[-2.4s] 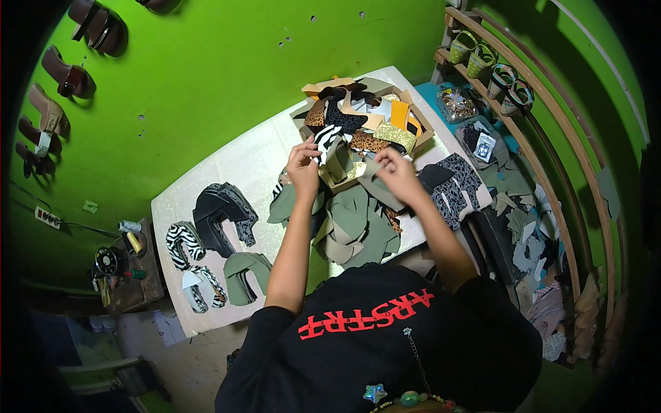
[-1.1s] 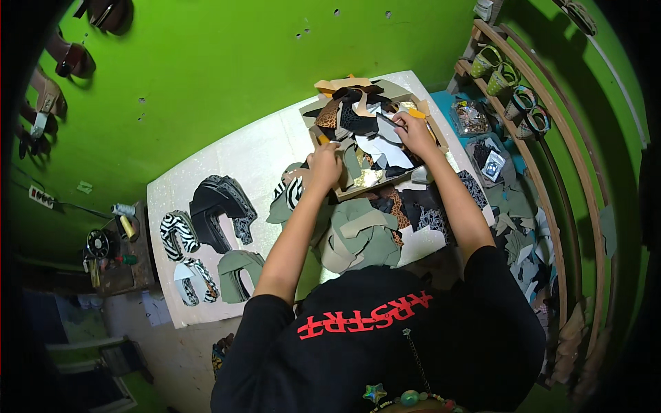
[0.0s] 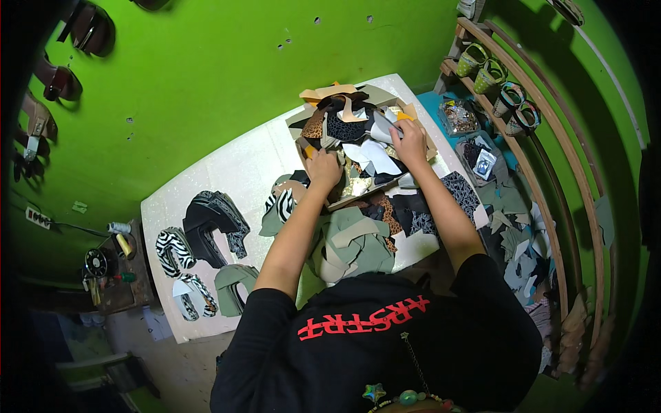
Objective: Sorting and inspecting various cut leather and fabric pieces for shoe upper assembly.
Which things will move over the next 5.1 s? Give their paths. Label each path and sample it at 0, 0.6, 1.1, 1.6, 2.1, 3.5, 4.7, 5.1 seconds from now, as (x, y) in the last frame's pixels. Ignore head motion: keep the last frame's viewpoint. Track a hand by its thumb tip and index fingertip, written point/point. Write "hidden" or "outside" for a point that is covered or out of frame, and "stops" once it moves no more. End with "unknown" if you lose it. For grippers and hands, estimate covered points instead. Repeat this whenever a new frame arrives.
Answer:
olive piece with beige backing: (339, 170) (297, 196) (287, 217) (297, 209) (280, 205) (280, 205) (280, 205) hidden
dark grey leather strip: (384, 127) (374, 130) (370, 128) (382, 133) (388, 128) (378, 134) (385, 135) (385, 135)
zebra-print toe piece: hidden hidden hidden hidden (372, 158) (320, 171) (316, 187) (278, 189)
left hand: (341, 168)/(331, 160) (280, 172)/(283, 166) (273, 200)/(268, 196) (294, 186)/(288, 180) (354, 160)/(360, 147) (320, 174)/(319, 157) (302, 187)/(301, 185) (282, 195)/(276, 188)
right hand: (391, 131)/(395, 130) (383, 156)/(379, 148) (379, 151)/(379, 145) (388, 137)/(395, 133) (399, 127)/(406, 125) (367, 145)/(375, 118) (329, 183)/(328, 182) (339, 177)/(335, 174)

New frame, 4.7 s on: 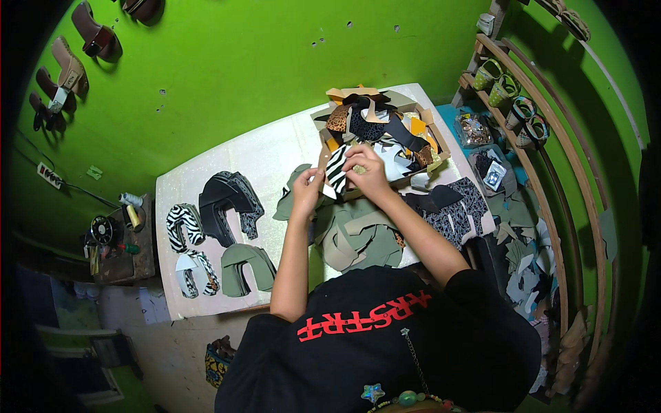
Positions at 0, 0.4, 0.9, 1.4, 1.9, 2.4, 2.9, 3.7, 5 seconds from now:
zebra-print toe piece: (337, 171) (299, 174) (301, 165) (310, 164) (311, 156) stops
olive half-moon piece: hidden hidden (348, 138) (352, 122) (356, 142) (317, 162) (310, 177) stops
left hand: (322, 173)/(321, 172) (301, 181)/(296, 174) (303, 170)/(289, 164) (310, 174)/(294, 169) (326, 157)/(326, 155) (313, 165)/(312, 162) (311, 177)/(297, 173) (318, 171)/(314, 166) (316, 184)/(303, 181)
right hand: (349, 170)/(348, 168) (358, 167)/(355, 164) (355, 152)/(355, 148) (350, 132)/(360, 134) (360, 159)/(357, 149) (354, 172)/(352, 163) (349, 150)/(357, 142) (377, 140)/(379, 138) (368, 144)/(371, 125)

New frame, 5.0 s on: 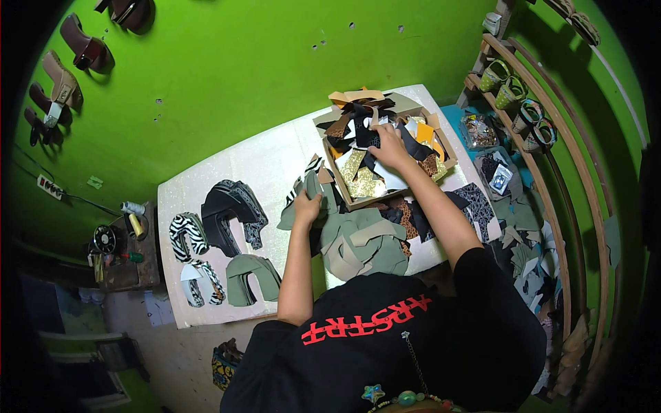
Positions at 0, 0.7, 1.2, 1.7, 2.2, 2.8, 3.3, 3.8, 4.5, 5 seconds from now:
dark grey leather strip: (415, 145) (415, 145) (415, 145) (404, 133) (410, 126) (411, 138) (409, 123) (410, 128) (412, 135) (412, 135)
curved zebra-print piece: hidden (390, 158) (353, 159) (393, 150) (401, 153) (325, 168) (318, 175) (320, 178) (322, 177) (342, 161)
large zebra-print piece: hidden hidden hidden hidden hidden hidden hidden (383, 127) (354, 196) (363, 186)
left hand: (320, 192)/(307, 188) (326, 206)/(311, 197) (323, 206)/(311, 198) (324, 207)/(311, 198) (318, 188)/(307, 179) (329, 178)/(333, 169) (320, 185)/(325, 177) (323, 185)/(329, 179) (337, 179)/(341, 181) (357, 174)/(357, 172)
right hand: (372, 150)/(375, 130) (344, 169)/(340, 166) (356, 157)/(359, 155) (392, 155)/(397, 146) (414, 121)/(419, 122) (391, 164)/(391, 149) (410, 144)/(405, 133) (407, 127)/(408, 118) (355, 206)/(350, 190) (358, 172)/(364, 159)

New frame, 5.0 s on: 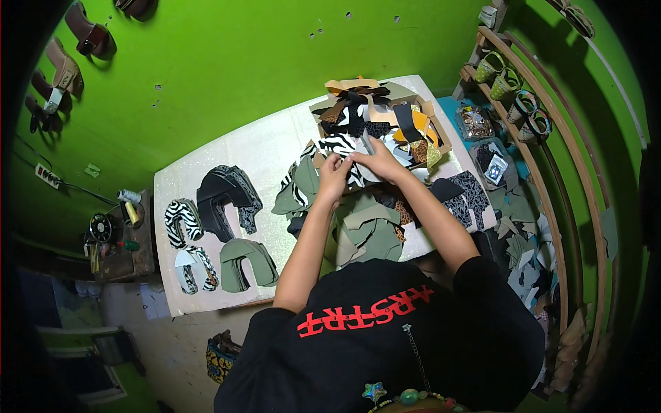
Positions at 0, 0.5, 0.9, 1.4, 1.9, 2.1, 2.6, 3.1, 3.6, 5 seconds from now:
curved zebra-print piece: (336, 147) (351, 146) stops
large zebra-print piece: (356, 170) (361, 158) stops
olive U-shaped upper piece: (367, 204) (367, 204) (367, 204) (356, 216) (302, 258) (251, 290) (189, 306) (211, 298) (199, 285) (220, 263)
left hand: (349, 158)/(350, 156) (282, 178)/(278, 174) (340, 216)/(339, 212) (348, 219)/(343, 213) (289, 214)/(293, 211) (277, 254)/(277, 241) (221, 286)/(224, 257) (244, 285)/(246, 271) (233, 278)/(237, 271) (254, 270)/(242, 248)
right hand: (351, 156)/(357, 145) (361, 150)/(375, 128) (357, 200)/(358, 195) (368, 219)/(372, 204) (342, 203)/(342, 199) (300, 226)/(291, 205) (251, 264)/(248, 261) (248, 274)/(250, 269) (240, 263)/(244, 261) (254, 263)/(246, 241)

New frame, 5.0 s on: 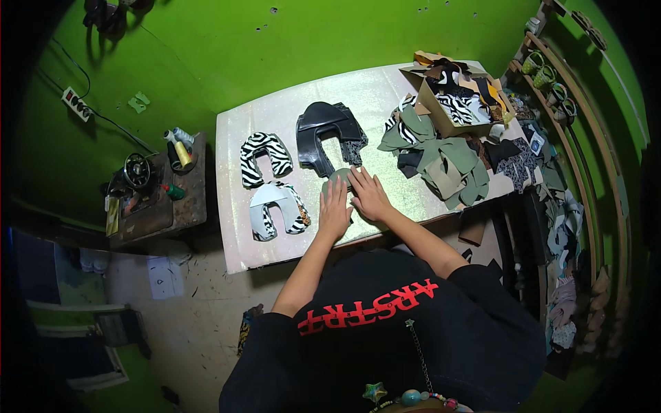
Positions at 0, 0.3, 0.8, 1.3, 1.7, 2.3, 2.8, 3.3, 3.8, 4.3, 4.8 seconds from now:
olive half-moon piece: hidden hidden (413, 133) (411, 135) (413, 140) (416, 139) (417, 140) (421, 142) (396, 161) (355, 170) (345, 179)
left hand: (351, 208)/(344, 181) (354, 211)/(344, 182) (367, 184)/(365, 172) (385, 158)/(385, 151) (409, 145)/(406, 141) (412, 143)/(407, 142) (411, 149)/(410, 145) (398, 132)/(387, 130) (394, 157)/(394, 161) (342, 179)/(342, 175) (333, 191)/(330, 188)
right hand: (354, 199)/(351, 174) (350, 201)/(352, 173) (412, 152)/(414, 139) (415, 148)/(416, 138) (419, 146)/(420, 137) (414, 150)/(413, 148) (414, 146)/(416, 148) (439, 138)/(441, 135) (401, 160)/(399, 152) (362, 176)/(361, 171) (354, 180)/(360, 180)

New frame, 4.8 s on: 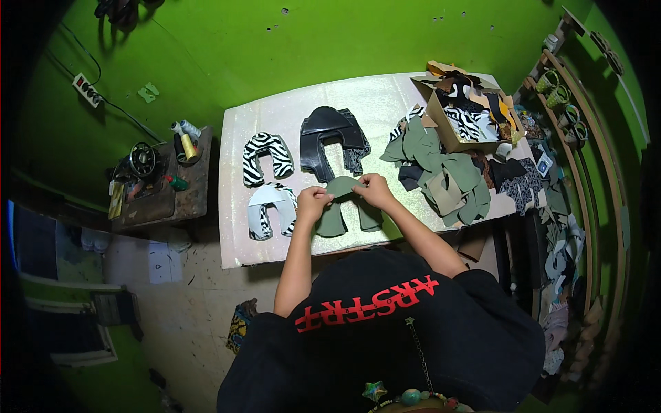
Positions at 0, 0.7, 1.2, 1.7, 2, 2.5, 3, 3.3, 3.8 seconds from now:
olive U-shaped upper piece: hidden hidden hidden (463, 172) (463, 172) (451, 171) (455, 167) (464, 158) (425, 168)
left hand: (331, 198)/(328, 194) (330, 196)/(325, 194) (328, 195)/(320, 195) (330, 198)/(328, 194) (354, 192)/(350, 183) (414, 188)/(411, 182) (427, 189)/(421, 182) (431, 178)/(427, 171) (402, 162)/(401, 155)
right hand: (354, 189)/(359, 188) (354, 189)/(364, 190) (354, 190)/(368, 187) (363, 194)/(367, 190) (424, 185)/(425, 184) (459, 167)/(464, 161) (458, 160)/(460, 161) (473, 144)/(472, 143) (425, 163)/(420, 157)

